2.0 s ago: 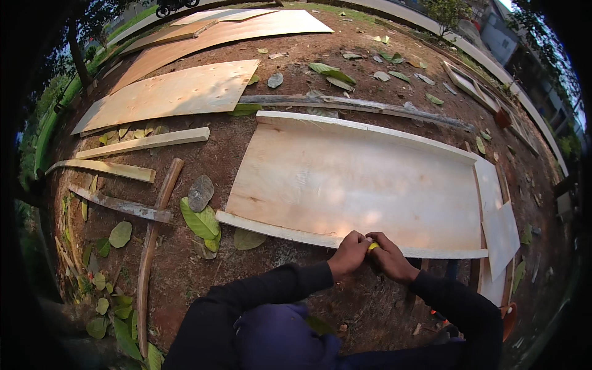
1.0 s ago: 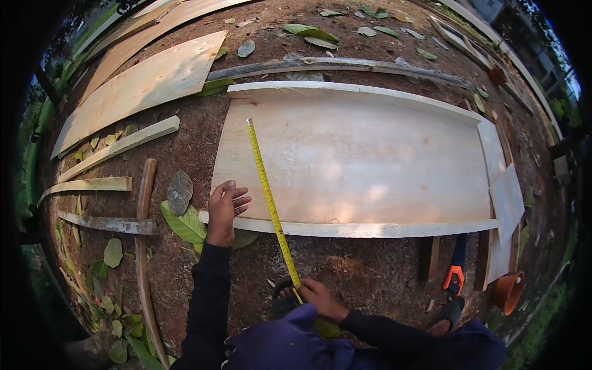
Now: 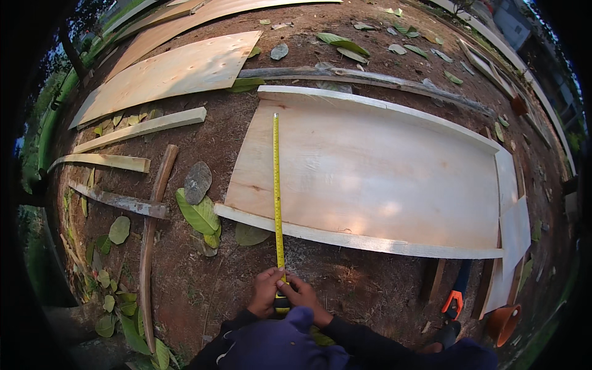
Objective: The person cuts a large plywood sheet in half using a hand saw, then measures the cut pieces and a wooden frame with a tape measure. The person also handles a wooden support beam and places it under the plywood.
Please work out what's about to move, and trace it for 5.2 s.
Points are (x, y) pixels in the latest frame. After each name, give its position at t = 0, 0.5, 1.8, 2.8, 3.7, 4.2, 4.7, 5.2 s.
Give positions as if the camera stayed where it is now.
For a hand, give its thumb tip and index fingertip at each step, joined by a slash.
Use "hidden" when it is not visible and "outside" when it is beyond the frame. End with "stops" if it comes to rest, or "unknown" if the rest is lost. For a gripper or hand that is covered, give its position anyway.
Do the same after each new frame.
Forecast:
yellow and black tape measure: (281, 301) (246, 267) (219, 251) (213, 251) (212, 249) (283, 270) (362, 284) (364, 293)
left hand: (280, 267)/(288, 273) (244, 236)/(249, 245) (221, 223)/(224, 232) (219, 224)/(222, 233) (218, 222)/(220, 231) (285, 240)/(290, 250) (364, 256)/(366, 267) (365, 266)/(367, 276)
right hand: (279, 283)/(279, 277) (354, 238)/(365, 224) (383, 229)/(389, 224) (386, 231)/(391, 227) (384, 229)/(389, 225) (341, 255)/(351, 239) (351, 287)/(370, 266) (355, 296)/(371, 278)

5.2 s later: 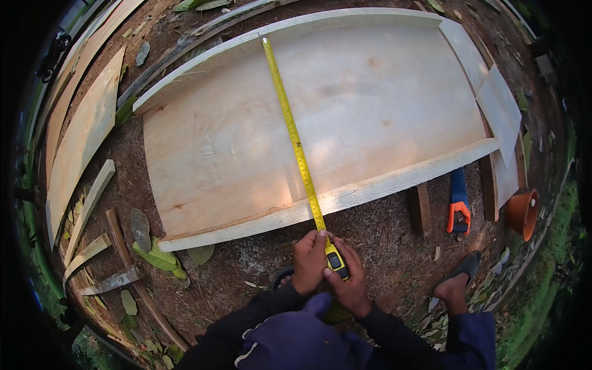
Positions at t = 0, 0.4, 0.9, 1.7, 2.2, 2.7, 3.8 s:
yellow and black tape measure: (336, 262) (336, 259) (339, 255) (338, 252) (353, 248) (432, 238) (491, 186)
left hand: (323, 231)/(333, 239) (324, 231)/(333, 238) (326, 227)/(337, 235) (326, 224)/(338, 232) (345, 225)/(348, 227) (349, 169)/(348, 165) (337, 178)/(331, 176)
right hand: (325, 271)/(337, 241) (327, 270)/(336, 238) (330, 265)/(339, 235) (329, 261)/(339, 232) (345, 253)/(354, 232) (426, 238)/(428, 227) (491, 185)/(489, 185)

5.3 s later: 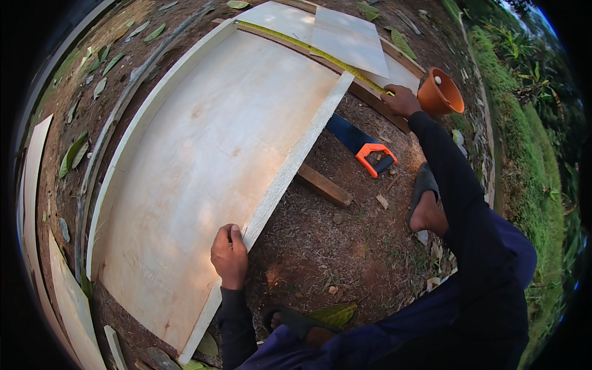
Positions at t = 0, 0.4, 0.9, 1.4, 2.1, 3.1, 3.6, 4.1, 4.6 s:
yellow and black tape measure: (388, 95) (388, 95) (388, 95) (389, 95) (387, 97) (357, 224) (357, 210) (351, 206) (350, 200)

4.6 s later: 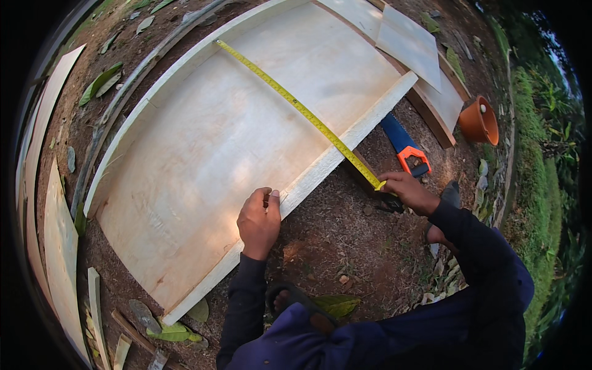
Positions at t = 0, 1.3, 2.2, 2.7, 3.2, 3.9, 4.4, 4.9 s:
yellow and black tape measure: (387, 195) (375, 215) (315, 230) (294, 253) (292, 270) (304, 245) stops
reddish-brown wooden beam: (148, 347) (148, 347) (148, 347) (148, 347) (148, 347) (148, 347) (142, 351) (169, 366)
left hand: (275, 193)/(269, 193) (270, 220)/(265, 211) (203, 316)/(202, 310) (203, 358)/(205, 351) (216, 351)/(216, 346) (125, 286)/(119, 285) (145, 329)/(144, 339) (136, 325)/(146, 335)
right hand: (384, 187)/(375, 186) (372, 205)/(361, 201) (313, 236)/(300, 224) (299, 257)/(261, 229) (301, 281)/(260, 250) (313, 248)/(293, 236) stops

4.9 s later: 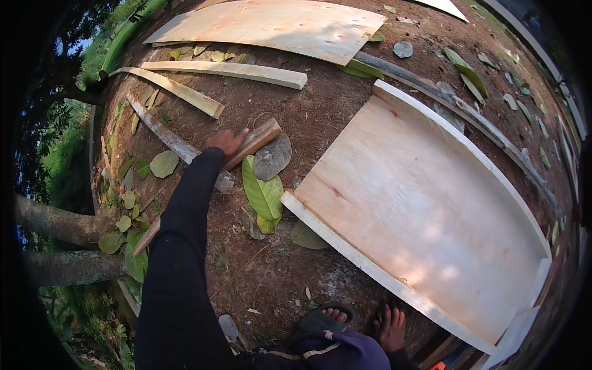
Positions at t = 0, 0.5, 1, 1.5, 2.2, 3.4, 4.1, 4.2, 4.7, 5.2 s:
reddish-brown wooden beam: (205, 176) (193, 186) (201, 184) stops
weathered grey wooden plank: (172, 140) (172, 140) (172, 140) (172, 140) (172, 140) (172, 143) (174, 150) (168, 147) (182, 161) (182, 161)
left hand: (247, 132)/(230, 140) (264, 129)/(254, 128) (283, 202)/(273, 180) (296, 213)/(286, 195) (283, 171)/(279, 170) (243, 168)/(240, 177) (228, 178)/(228, 181) (218, 183)/(219, 186) (244, 181)/(246, 185) (283, 191)/(283, 191)
right hand: (374, 325)/(387, 307) (376, 323)/(387, 308) (382, 318)/(395, 302) (387, 310)/(399, 298) (384, 312)/(395, 298) (384, 311)/(397, 298) (380, 322)/(389, 305) (377, 322)/(385, 305) (361, 310)/(373, 295) (367, 305)/(376, 292)

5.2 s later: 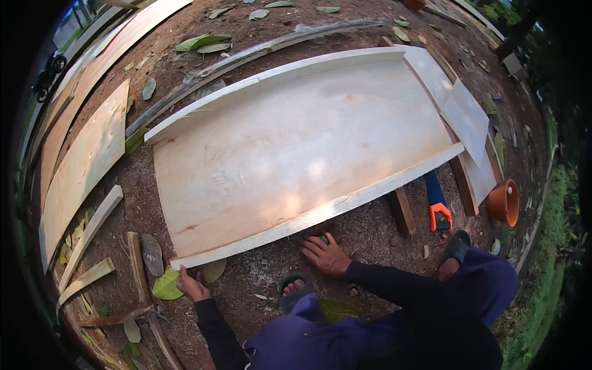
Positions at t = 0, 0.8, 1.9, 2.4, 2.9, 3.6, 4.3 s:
yellow and black tape measure: (324, 240) (324, 240) hidden hidden hidden hidden (262, 269)
reddish-brown wooden beam: (146, 302) (146, 302) (146, 302) (140, 333) (148, 328) (175, 321) (198, 318)
weathered grey wooden plank: (116, 318) (116, 318) (113, 323) (104, 297) stops
left hand: (179, 265)/(183, 264) outside (146, 290)/(159, 290) (149, 255)/(134, 261) (169, 294)/(158, 289) (210, 295)/(180, 287) (217, 336)/(193, 328)
right hand: (311, 261)/(302, 247) (253, 269)/(237, 266) (247, 281)/(236, 270) (250, 279)/(240, 267) (246, 285)/(236, 273) (245, 287)/(233, 274) (260, 285)/(243, 263)

